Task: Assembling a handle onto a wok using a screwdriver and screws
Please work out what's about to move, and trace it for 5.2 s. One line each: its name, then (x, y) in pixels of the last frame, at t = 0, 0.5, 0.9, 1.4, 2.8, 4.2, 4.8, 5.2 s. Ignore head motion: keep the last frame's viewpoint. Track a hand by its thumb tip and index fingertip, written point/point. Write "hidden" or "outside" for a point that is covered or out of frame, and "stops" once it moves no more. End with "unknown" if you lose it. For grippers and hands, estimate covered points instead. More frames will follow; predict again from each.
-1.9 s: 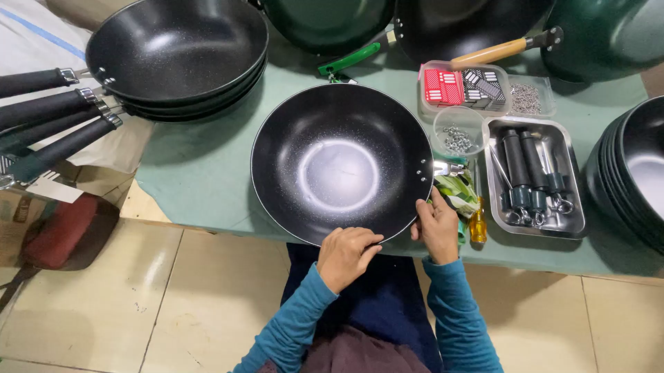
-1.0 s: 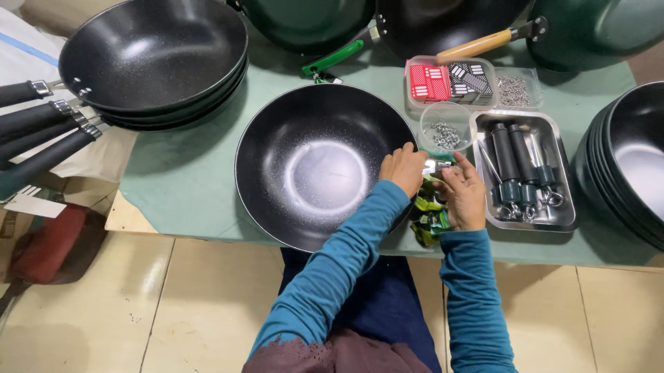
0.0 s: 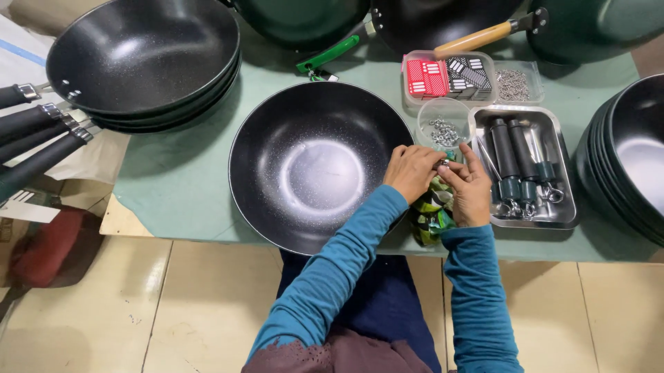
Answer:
black handle grip: (504, 148) (504, 148) (504, 148) (504, 148) (498, 147) (497, 143) (498, 142) (497, 163)
left hand: (435, 173)/(444, 155) (437, 173)/(446, 152) (486, 189)/(497, 176) (487, 207)/(497, 196) (480, 213)/(484, 198) (477, 206)/(485, 197) (480, 192)/(491, 188) (440, 171)/(450, 160)
right hand: (440, 168)/(464, 146) (452, 175)/(460, 157) (500, 183)/(507, 169) (509, 187)/(516, 175) (490, 175)/(508, 160) (506, 167)/(519, 149) (525, 164)/(529, 151) (539, 168)/(538, 159)

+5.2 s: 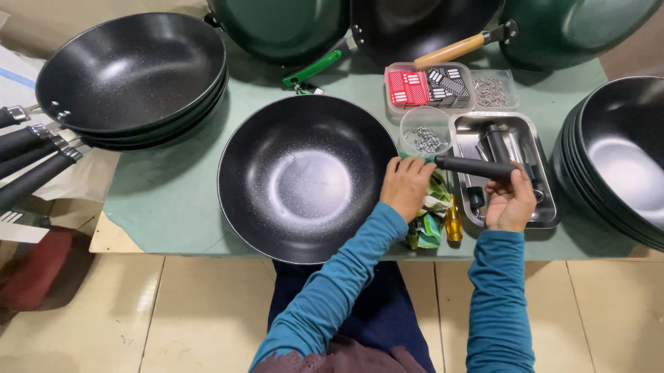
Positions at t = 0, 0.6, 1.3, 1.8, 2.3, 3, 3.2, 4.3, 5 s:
black wok: (309, 179) (311, 178) (308, 179) (308, 179) (308, 178) (308, 178) (308, 177) (297, 174) (297, 171)
black handle grip: (477, 168) (472, 177) (472, 180) (472, 177) (470, 178) (466, 178) (464, 177) (447, 208) (441, 223)
left hand: (423, 177)/(431, 166) (423, 176)/(427, 162) (423, 185)/(425, 169) (423, 185)/(425, 169) (423, 184)/(424, 168) (422, 185)/(423, 168) (422, 185)/(424, 167) (408, 203)/(412, 187) (405, 220)/(415, 196)
right hand: (517, 171)/(516, 162) (517, 175)/(507, 168) (523, 185)/(515, 176) (520, 177)/(516, 168) (518, 179)/(513, 170) (512, 177)/(507, 168) (508, 178)/(504, 168) (490, 217)/(490, 208) (481, 239)/(482, 229)

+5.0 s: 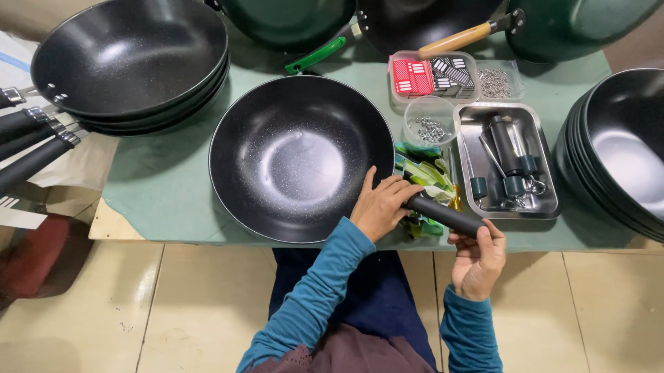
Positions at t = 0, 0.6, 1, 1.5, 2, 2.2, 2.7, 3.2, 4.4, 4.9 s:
green end cap with long ring bolt: (528, 165) (528, 165) (528, 165) (528, 165) (528, 165) (528, 165) (528, 165) (525, 166) (513, 169) (517, 178)
green end cap with long ring bolt: (514, 185) (514, 185) (514, 185) (514, 185) (513, 188) (509, 190) (495, 190) stops
left hand: (409, 212)/(419, 187) (409, 210)/(418, 190) (422, 217)/(435, 194) (425, 215)/(434, 195) (422, 214)/(433, 198) (420, 214)/(433, 198) (424, 217)/(434, 196) (420, 215)/(433, 197) stops
right hand: (486, 230)/(487, 221) (486, 225)/(489, 217) (483, 225)/(487, 217) (511, 208)/(517, 204) (503, 197)/(525, 183) (506, 202)/(520, 184) (493, 197)/(499, 186) (524, 184)/(537, 171) (504, 181)/(515, 156) (505, 180)/(519, 174)

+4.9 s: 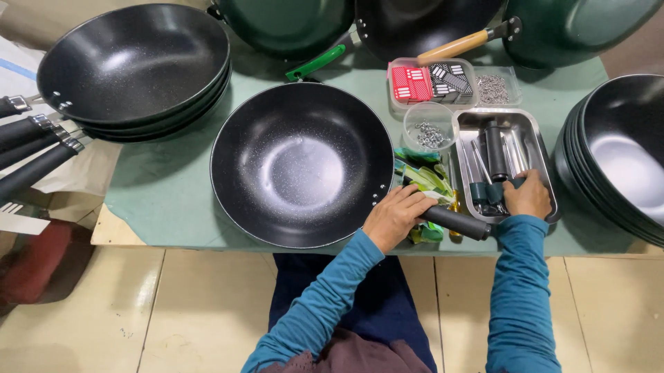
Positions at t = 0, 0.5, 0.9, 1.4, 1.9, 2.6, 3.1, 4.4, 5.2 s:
green end cap with long ring bolt: (519, 181) (520, 179) (529, 184) (539, 233) (560, 297) (557, 293) (541, 275) (497, 245) (502, 236)
right hand: (507, 184)/(521, 178) (515, 183)/(523, 176) (526, 185)/(532, 176) (525, 230)/(527, 218) (540, 287)/(540, 281) (534, 285)/(534, 279) (519, 268)/(517, 261) (493, 263)/(498, 220) (524, 246)/(529, 220)

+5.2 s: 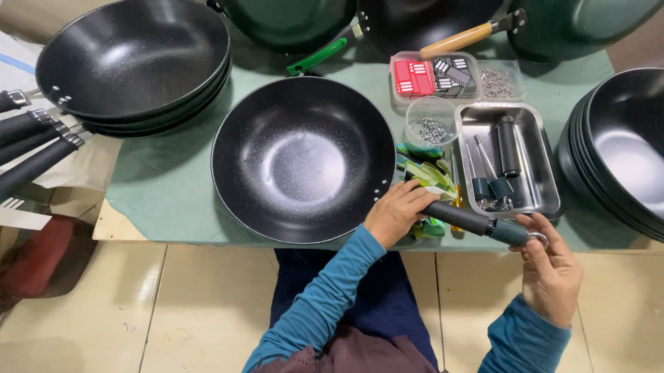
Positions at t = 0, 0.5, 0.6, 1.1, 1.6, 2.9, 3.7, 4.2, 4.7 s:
left hand: (425, 214)/(437, 195) (424, 214)/(438, 195) (425, 213)/(437, 195) (425, 214)/(437, 194) (423, 214)/(436, 195) (424, 205)/(425, 197) (424, 205)/(419, 196) stops
right hand: (531, 242)/(536, 216) (529, 241)/(523, 236) (526, 240)/(522, 233) (528, 243)/(526, 237) (527, 239)/(527, 233) (524, 241)/(525, 235) stops

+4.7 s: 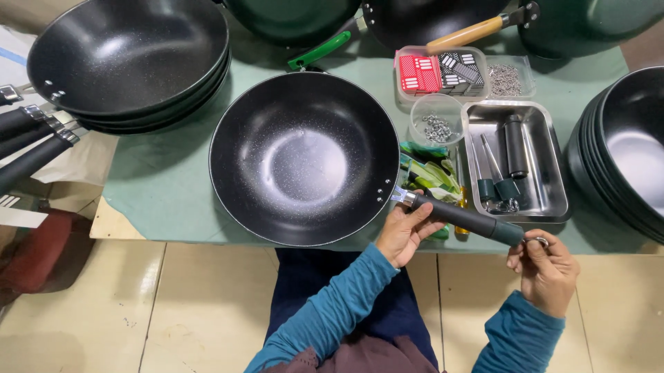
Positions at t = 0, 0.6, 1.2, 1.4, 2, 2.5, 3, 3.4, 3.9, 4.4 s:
right hand: (531, 241)/(527, 235) (529, 234)/(528, 226) (522, 238)/(518, 223) (522, 236)/(517, 221) (526, 243)/(529, 210) (532, 237)/(531, 220) (535, 237)/(529, 233) (531, 228)/(527, 221) (529, 221)/(522, 214) (524, 242)/(527, 209)

